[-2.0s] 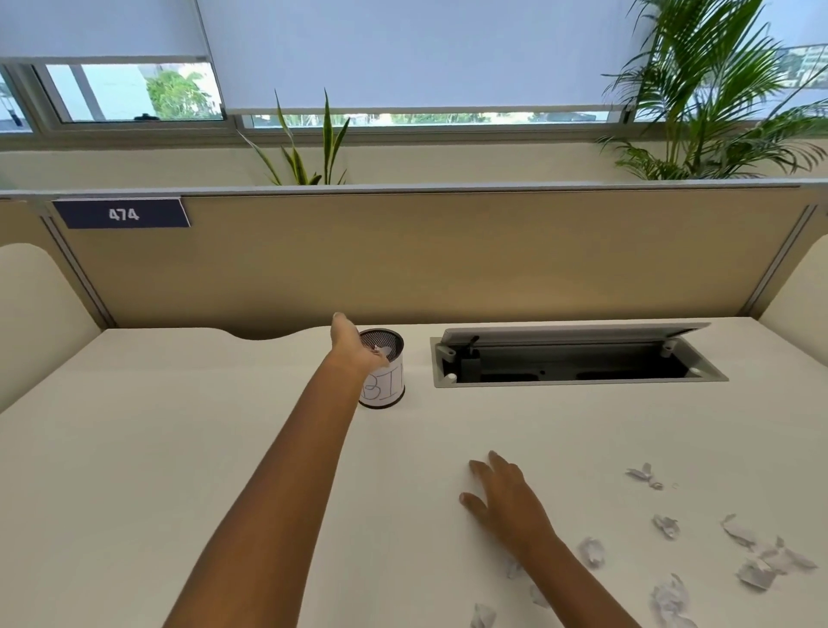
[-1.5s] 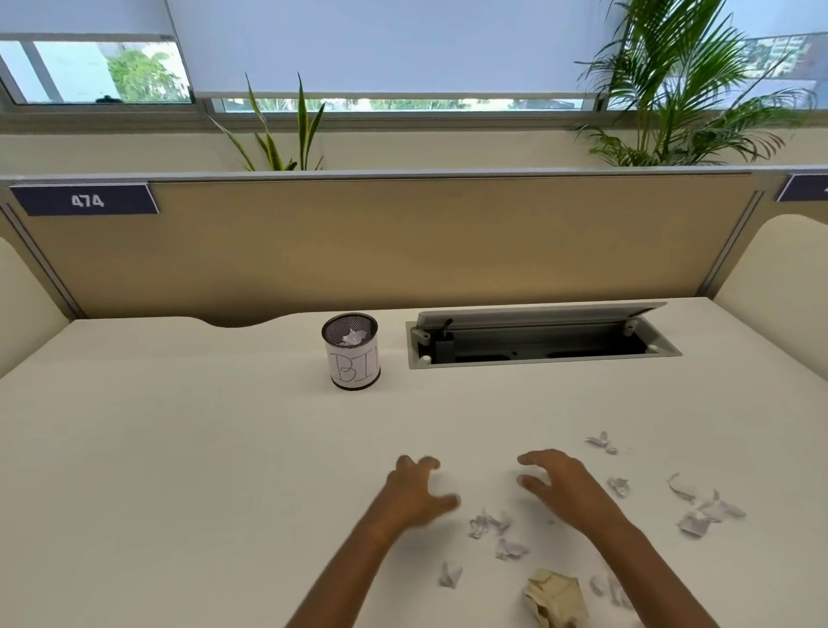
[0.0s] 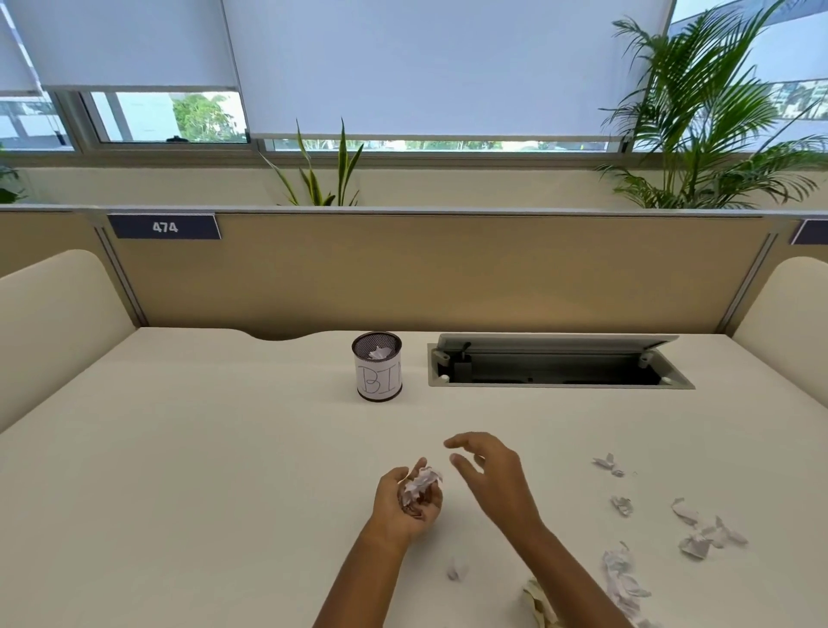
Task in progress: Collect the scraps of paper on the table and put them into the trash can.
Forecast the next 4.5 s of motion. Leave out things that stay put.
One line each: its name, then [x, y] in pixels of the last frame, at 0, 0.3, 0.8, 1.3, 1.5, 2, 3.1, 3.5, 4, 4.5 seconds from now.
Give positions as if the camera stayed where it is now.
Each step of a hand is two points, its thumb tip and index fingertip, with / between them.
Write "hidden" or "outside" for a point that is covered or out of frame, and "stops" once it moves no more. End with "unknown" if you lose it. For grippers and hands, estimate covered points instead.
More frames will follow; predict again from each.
white crumpled paper scraps: [419, 486] [387, 410] [383, 350] [381, 352] [381, 352] [381, 352] [381, 352] [381, 352] hidden hidden
brown crumpled paper ball: [537, 605] [537, 605] [537, 605] [537, 605] [537, 605] [531, 611] [441, 497] [376, 372] [380, 334] [363, 340]
left hand: [414, 471]/[431, 466] [381, 404]/[396, 397] [356, 323]/[362, 331] [436, 394]/[445, 388] [465, 485]/[465, 479] [475, 611]/[465, 608] [437, 471]/[471, 470] [366, 357]/[370, 360] [363, 311]/[382, 318] [397, 317]/[390, 322]
right hand: [454, 455]/[446, 443] [467, 491]/[473, 463] [464, 487]/[469, 455] [501, 475]/[492, 466] [524, 497]/[514, 499] outside/[502, 591] [441, 469]/[439, 437] [463, 497]/[467, 469] [459, 498]/[462, 476] [463, 487]/[467, 505]

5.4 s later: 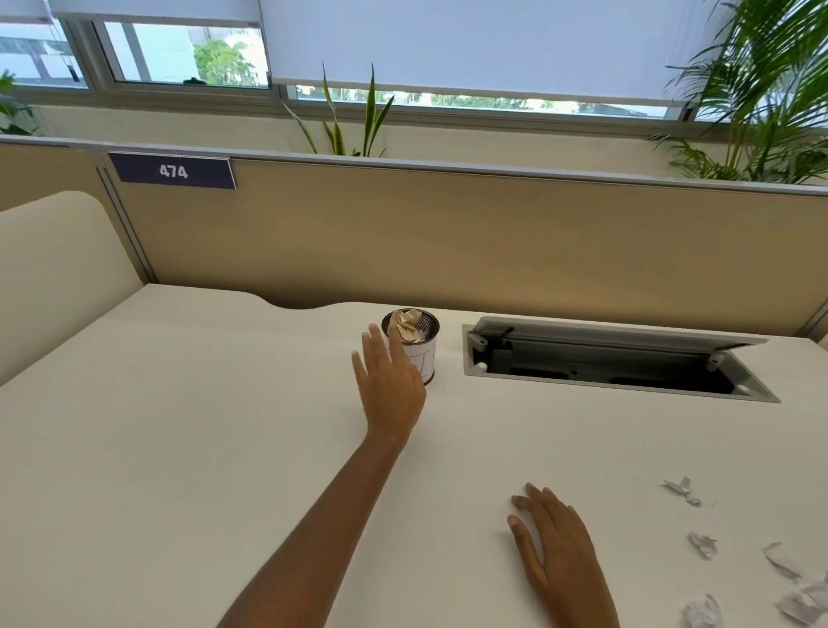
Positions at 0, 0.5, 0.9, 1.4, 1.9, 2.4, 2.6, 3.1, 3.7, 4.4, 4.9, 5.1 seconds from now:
small white paper scrap: [496, 614] [496, 614] [453, 505] [412, 403] [418, 328] hidden hidden hidden hidden hidden hidden hidden
bunch of white paper scraps: [702, 612] [702, 612] [702, 612] [702, 612] [702, 612] [702, 612] [702, 612] outside [677, 613] [568, 554] [496, 519] [464, 478]
left hand: [404, 362]/[387, 324] [381, 421]/[358, 396] [371, 420]/[358, 391] [374, 422]/[360, 394] [374, 421]/[363, 393] [436, 494]/[419, 456] [483, 581]/[468, 530] outside/[686, 581] [665, 614]/[654, 605] [563, 553]/[596, 566] [491, 508]/[512, 514] [456, 469]/[480, 471]
right hand: [510, 515]/[510, 509] [459, 479]/[450, 453] [386, 415]/[375, 384] [420, 395]/[412, 389] [440, 326]/[423, 317] [482, 473]/[469, 458] [508, 505]/[493, 489] outside/[707, 611] outside/[715, 566] [584, 554]/[582, 542] [513, 515]/[494, 486] [521, 490]/[514, 464]

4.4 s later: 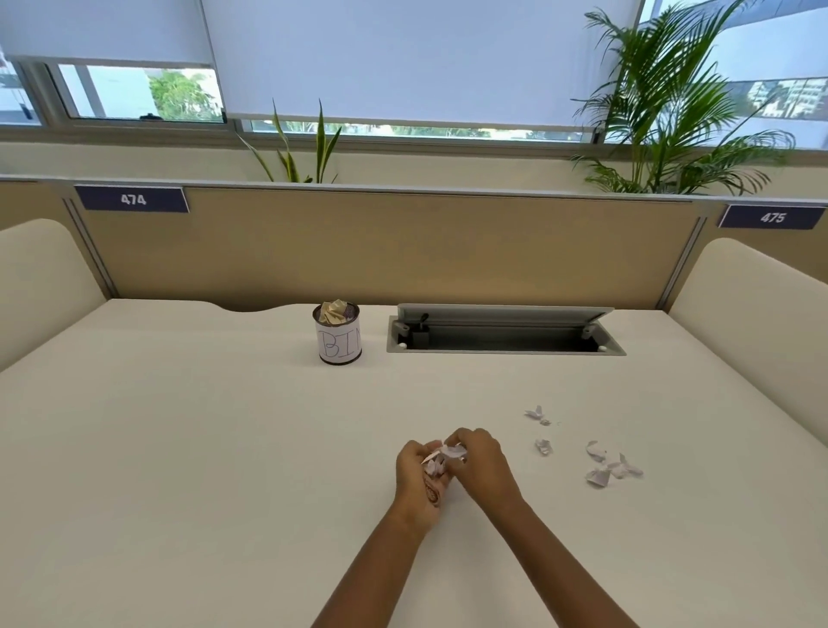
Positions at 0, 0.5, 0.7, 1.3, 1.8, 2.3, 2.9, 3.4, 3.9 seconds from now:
bunch of white paper scraps: [442, 458] [389, 438] [370, 416] [335, 303] [324, 308] [330, 316] stops
small white paper piece: hidden hidden hidden hidden [358, 367] [357, 368] [356, 369] [306, 368] [307, 357]
left hand: [430, 450]/[445, 449] [386, 430]/[394, 426] [363, 408]/[376, 403] [314, 292]/[328, 287] [345, 295]/[349, 308] [354, 383]/[374, 368] [347, 376]/[351, 375] [304, 366]/[306, 358] [301, 359]/[307, 350]
right hand: [445, 448]/[447, 444] [392, 425]/[382, 409] [399, 408]/[396, 392] [417, 467]/[417, 449] [416, 422]/[417, 443] [416, 417]/[417, 439] [416, 436]/[417, 420] [355, 373]/[353, 357] [351, 308]/[344, 305]

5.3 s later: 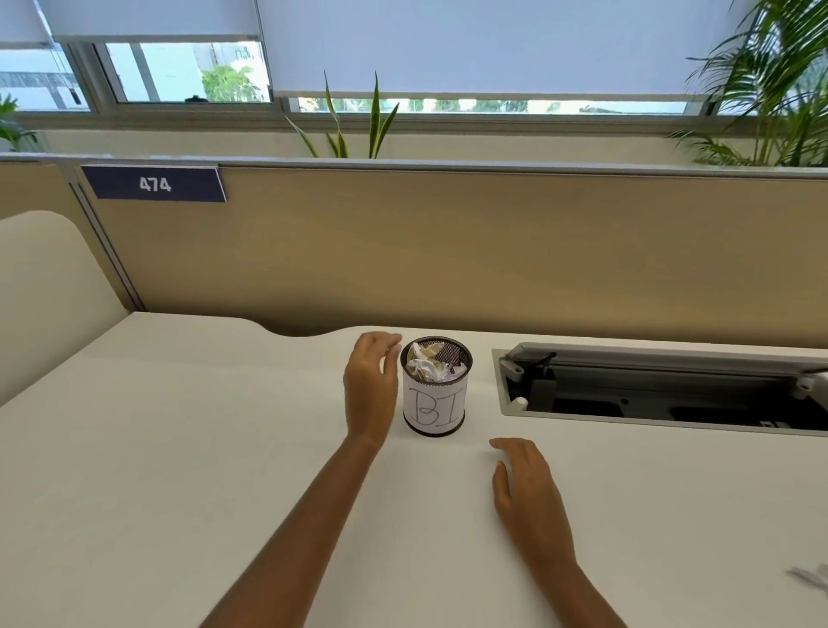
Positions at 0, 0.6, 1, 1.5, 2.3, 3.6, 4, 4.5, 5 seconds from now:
cluster of white paper scraps: outside outside outside outside outside outside [467, 424] [457, 367] [452, 366]
left hand: [389, 344]/[393, 337] [452, 432]/[461, 411] outside outside outside [620, 576]/[667, 588] [439, 411]/[465, 397] [414, 315]/[434, 316] [471, 357]/[438, 322]
right hand: [504, 465]/[490, 442] [523, 546]/[504, 528] outside outside outside [651, 569]/[618, 540] [583, 553]/[569, 520] [586, 566]/[559, 581] [588, 561]/[555, 579]

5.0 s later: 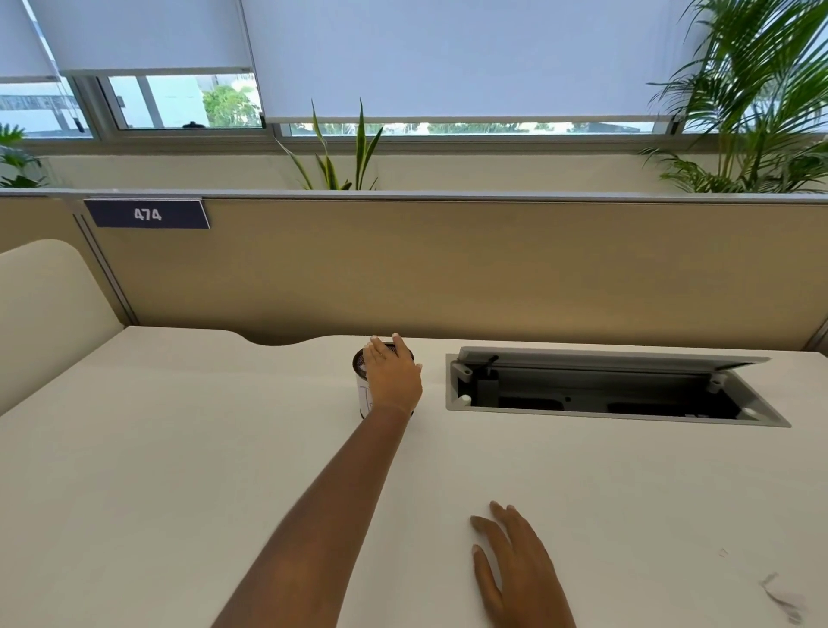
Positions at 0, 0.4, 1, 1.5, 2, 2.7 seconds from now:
curled white paper scrap: [784, 598] [784, 598] [613, 535] [480, 487] [388, 428] hidden
left hand: [415, 359]/[389, 330] [420, 367]/[405, 319] [502, 533]/[480, 471] [468, 459]/[507, 478] [396, 402]/[396, 406] [415, 354]/[389, 336]
right hand: [480, 515]/[469, 539] [502, 518]/[486, 536] outside/[738, 577] [488, 487]/[479, 461] [493, 525]/[484, 503] [485, 589]/[475, 544]

